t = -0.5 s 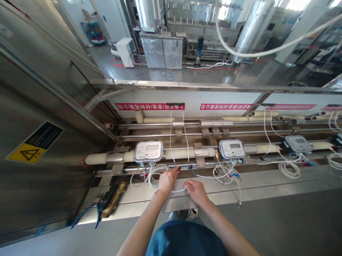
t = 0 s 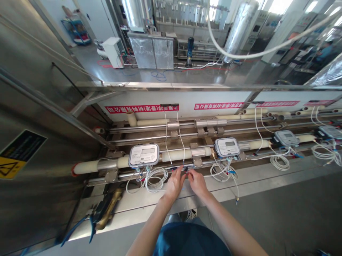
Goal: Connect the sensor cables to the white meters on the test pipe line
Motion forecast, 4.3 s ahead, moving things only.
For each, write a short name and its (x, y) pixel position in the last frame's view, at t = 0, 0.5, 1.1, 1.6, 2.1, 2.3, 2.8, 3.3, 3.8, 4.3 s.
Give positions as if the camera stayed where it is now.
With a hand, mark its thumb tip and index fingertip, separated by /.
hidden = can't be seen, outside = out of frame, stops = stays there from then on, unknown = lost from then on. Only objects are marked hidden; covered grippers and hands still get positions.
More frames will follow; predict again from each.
black clip connector on white lead: (184, 170) (184, 167) (179, 163) (179, 163) (179, 163) (179, 163) (179, 163) (179, 163) (179, 163) hidden
black clip connector on white lead: (255, 154) (255, 154) (255, 154) (255, 154) (255, 154) (255, 154) (262, 153) (269, 153) (263, 144) (270, 143)
coiled white meter cable: (279, 162) (279, 162) (279, 162) (279, 162) (279, 162) (279, 162) (278, 158) (276, 158) (273, 158) (271, 156)
left hand: (184, 175)/(184, 166) (183, 171)/(185, 165) (211, 184)/(205, 174) (231, 181)/(230, 173) (262, 171)/(260, 167) (270, 165)/(267, 161) (278, 151)/(275, 149) (276, 153)/(278, 152) (273, 144)/(265, 144) (291, 164)/(282, 156)
right hand: (190, 175)/(186, 175) (191, 177)/(187, 179) (249, 157)/(243, 146) (253, 160)/(249, 151) (261, 160)/(257, 157) (257, 155)/(255, 156) (277, 156)/(275, 162) (282, 156)/(284, 165) (301, 153)/(293, 153) (308, 144)/(303, 132)

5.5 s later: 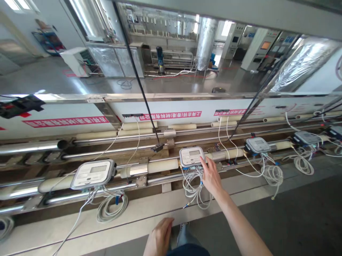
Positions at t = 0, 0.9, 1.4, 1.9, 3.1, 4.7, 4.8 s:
black clip connector on white lead: (230, 163) (230, 163) (227, 164) (221, 162) (219, 158) (219, 158) hidden
black clip connector on white lead: (236, 162) (236, 162) (236, 162) (236, 162) (230, 158) hidden hidden
coiled white meter cable: (196, 187) (196, 187) (199, 179) (201, 178) (210, 178) hidden hidden
coiled white meter cable: (271, 174) (271, 174) (271, 174) (271, 174) (274, 169) (274, 164) (274, 164)
left hand: (171, 225)/(175, 221) (217, 192)/(218, 191) (239, 166)/(236, 158) (231, 165)/(231, 162) (240, 160)/(239, 155) (308, 155)/(304, 150) (315, 155)/(310, 150)

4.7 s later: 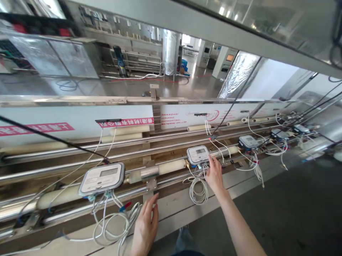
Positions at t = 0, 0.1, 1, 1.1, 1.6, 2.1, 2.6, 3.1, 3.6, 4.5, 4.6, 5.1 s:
black clip connector on white lead: hidden hidden (226, 164) (226, 164) (226, 165) (223, 159) (218, 158) stops
black clip connector on white lead: hidden hidden (232, 160) (232, 160) (232, 160) (232, 161) (234, 160) (226, 154) stops
coiled white meter cable: (199, 191) (199, 191) (199, 191) (199, 191) (202, 185) (200, 184) (200, 184) (200, 184) (200, 184) hidden hidden hidden
coiled white meter cable: (255, 168) (255, 168) (255, 168) (255, 168) (255, 168) (255, 168) (257, 163) (254, 160) stops
left hand: (156, 207)/(158, 196) (170, 204)/(171, 193) (212, 182)/(215, 179) (219, 177)/(222, 173) (231, 167)/(230, 161) (234, 163)/(233, 156) (242, 159)/(241, 155) (240, 154)/(235, 150) (257, 166)/(253, 158) (278, 150)/(275, 146) (281, 147)/(278, 145) (272, 141)/(270, 138)

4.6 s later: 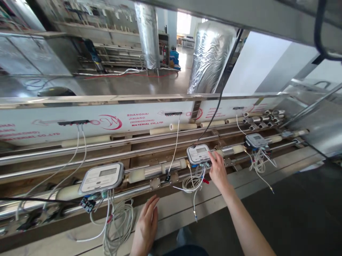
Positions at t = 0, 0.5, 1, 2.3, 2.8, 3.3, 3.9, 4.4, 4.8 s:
left hand: (154, 210)/(157, 200) (168, 184)/(172, 176) (169, 185)/(171, 179) (181, 193)/(174, 183) unknown
right hand: (215, 166)/(209, 153) (208, 175)/(202, 166) (171, 192)/(171, 189) (249, 160)/(244, 157) (273, 148)/(268, 138) (286, 156)/(281, 151) (279, 143)/(273, 135) (278, 148)/(275, 144) (276, 148)/(273, 152)

